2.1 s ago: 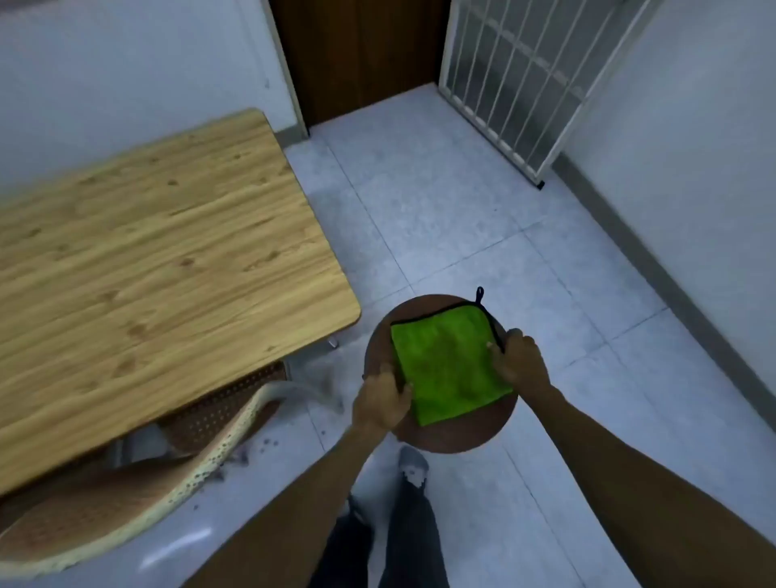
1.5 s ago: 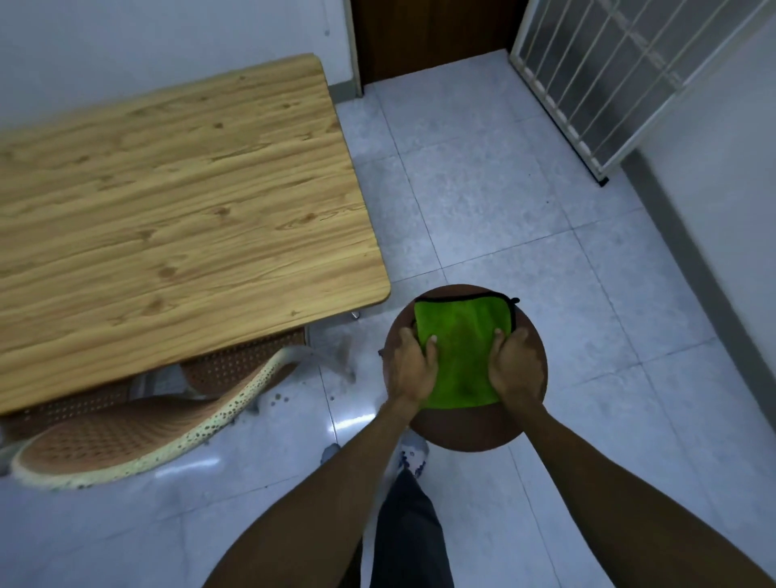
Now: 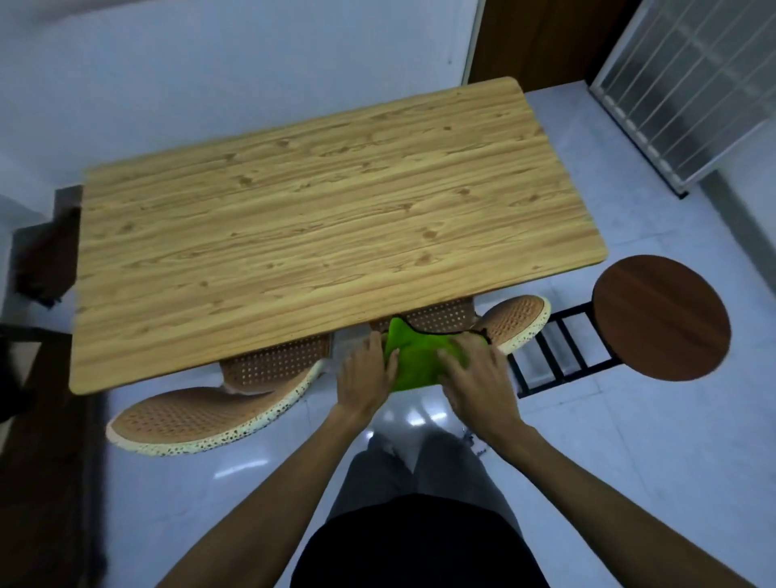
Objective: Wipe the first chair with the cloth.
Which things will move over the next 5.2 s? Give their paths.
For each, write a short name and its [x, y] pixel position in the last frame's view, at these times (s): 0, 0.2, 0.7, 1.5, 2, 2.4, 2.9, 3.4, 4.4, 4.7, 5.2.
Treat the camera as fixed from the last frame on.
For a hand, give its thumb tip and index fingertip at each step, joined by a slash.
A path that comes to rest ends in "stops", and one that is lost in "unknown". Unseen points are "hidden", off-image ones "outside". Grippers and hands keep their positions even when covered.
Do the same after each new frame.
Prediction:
green cloth with black trim: [427, 356] [429, 366] [388, 344] [438, 360] [397, 344] [483, 348] [521, 323] [534, 297] [495, 343] [460, 336] [506, 334]
left hand: [396, 348]/[382, 344] [364, 340]/[349, 333] [320, 324]/[317, 309] [319, 325]/[317, 311] [332, 329]/[325, 304] [362, 326]/[345, 303] [444, 335]/[418, 316] [439, 337]/[414, 322] [432, 331]/[406, 312] [428, 330]/[405, 309] [441, 329]/[410, 318]
right hand: [446, 377]/[444, 348] [431, 394]/[394, 369] [356, 366]/[358, 347] [434, 383]/[393, 354] [355, 356]/[354, 339] [491, 374]/[464, 340] [501, 323]/[519, 307] [542, 287]/[534, 288] [458, 356]/[450, 343] [427, 333]/[426, 331] [470, 344]/[456, 339]

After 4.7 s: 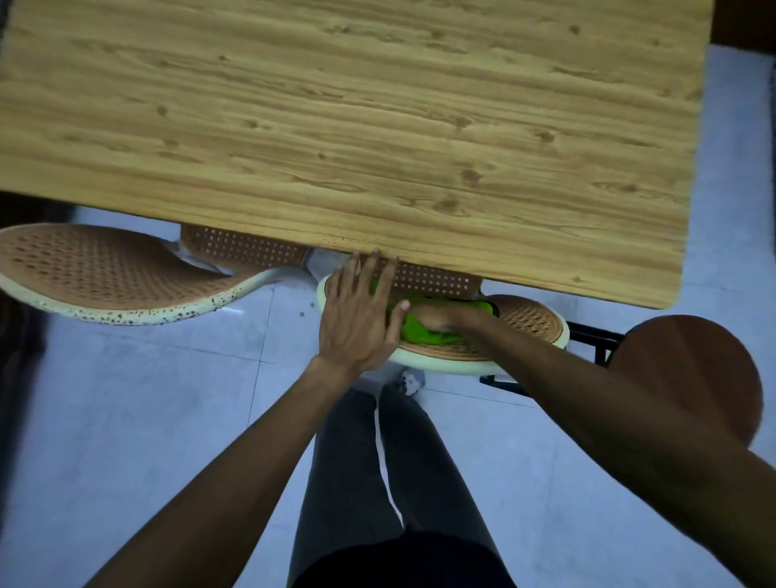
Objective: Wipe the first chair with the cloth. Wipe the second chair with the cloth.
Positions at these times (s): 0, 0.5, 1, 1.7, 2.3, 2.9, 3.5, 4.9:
green cloth with black trim: [439, 323] [494, 350] [476, 320] [482, 356] [335, 343] [74, 334] [20, 283] outside
left hand: [402, 300]/[388, 260] [418, 308]/[390, 272] [424, 308]/[397, 303] [450, 327]/[436, 319] [279, 293]/[276, 277] [31, 264]/[30, 252] outside outside/[1, 165]
right hand: [401, 302]/[405, 295] [442, 345]/[434, 322] [430, 306]/[437, 303] [517, 341]/[536, 343] [382, 325]/[384, 306] [112, 349]/[132, 326] [45, 312]/[90, 285] [2, 324]/outside

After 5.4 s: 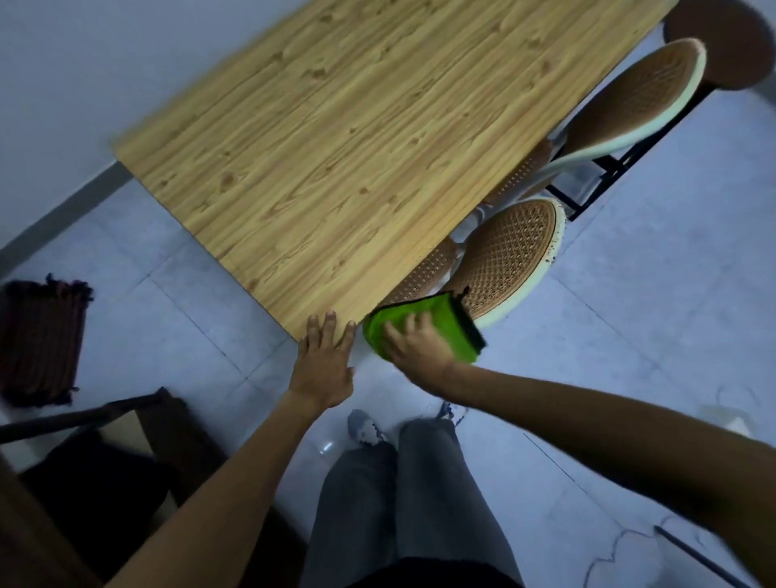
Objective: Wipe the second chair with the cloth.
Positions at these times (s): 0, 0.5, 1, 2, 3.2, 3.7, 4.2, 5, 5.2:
green cloth with black trim: [424, 329] [420, 334] [506, 291] [526, 213] [495, 229] [451, 288] [511, 271] [529, 261] [525, 267]
left hand: [352, 366]/[347, 320] [360, 355]/[349, 319] [472, 320]/[456, 291] [470, 299]/[439, 303] [454, 305]/[436, 293] [468, 286]/[428, 282] [478, 284]/[432, 273] [480, 280]/[447, 288] [482, 254]/[473, 299]
right hand: [405, 357]/[382, 330] [412, 358]/[388, 325] [480, 294]/[506, 270] [525, 194]/[513, 199] [496, 228]/[495, 216] [451, 294]/[452, 299] [492, 288]/[469, 285] [526, 290]/[501, 265] [565, 221]/[585, 201]

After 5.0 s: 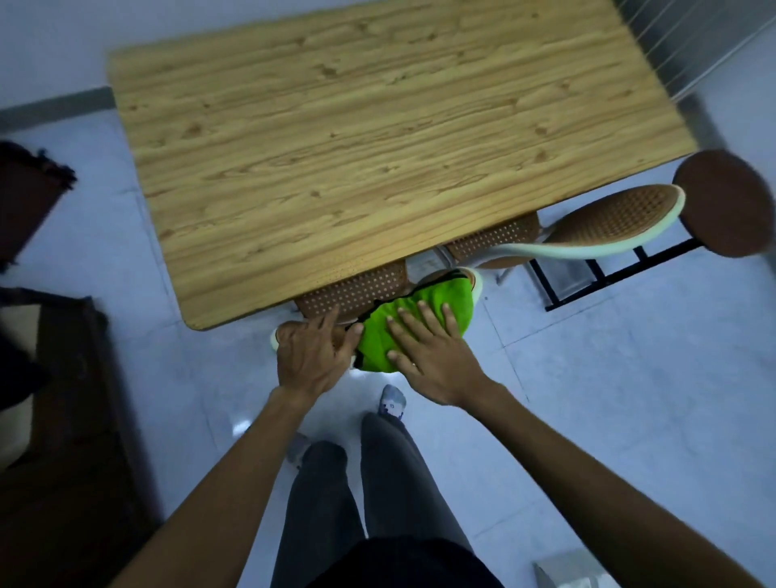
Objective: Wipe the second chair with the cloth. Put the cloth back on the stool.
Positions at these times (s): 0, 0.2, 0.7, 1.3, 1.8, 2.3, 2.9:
green cloth with black trim: [412, 325] [412, 329] [481, 311] [764, 266] outside [751, 197] [764, 188]
left hand: [357, 322]/[336, 316] [365, 298]/[357, 338] [451, 286]/[441, 275] [725, 230]/[729, 210] outside [728, 178]/[739, 172] [761, 151]/[739, 137]
right hand: [392, 350]/[391, 317] [460, 302]/[495, 293] [531, 299]/[522, 321] outside outside outside outside

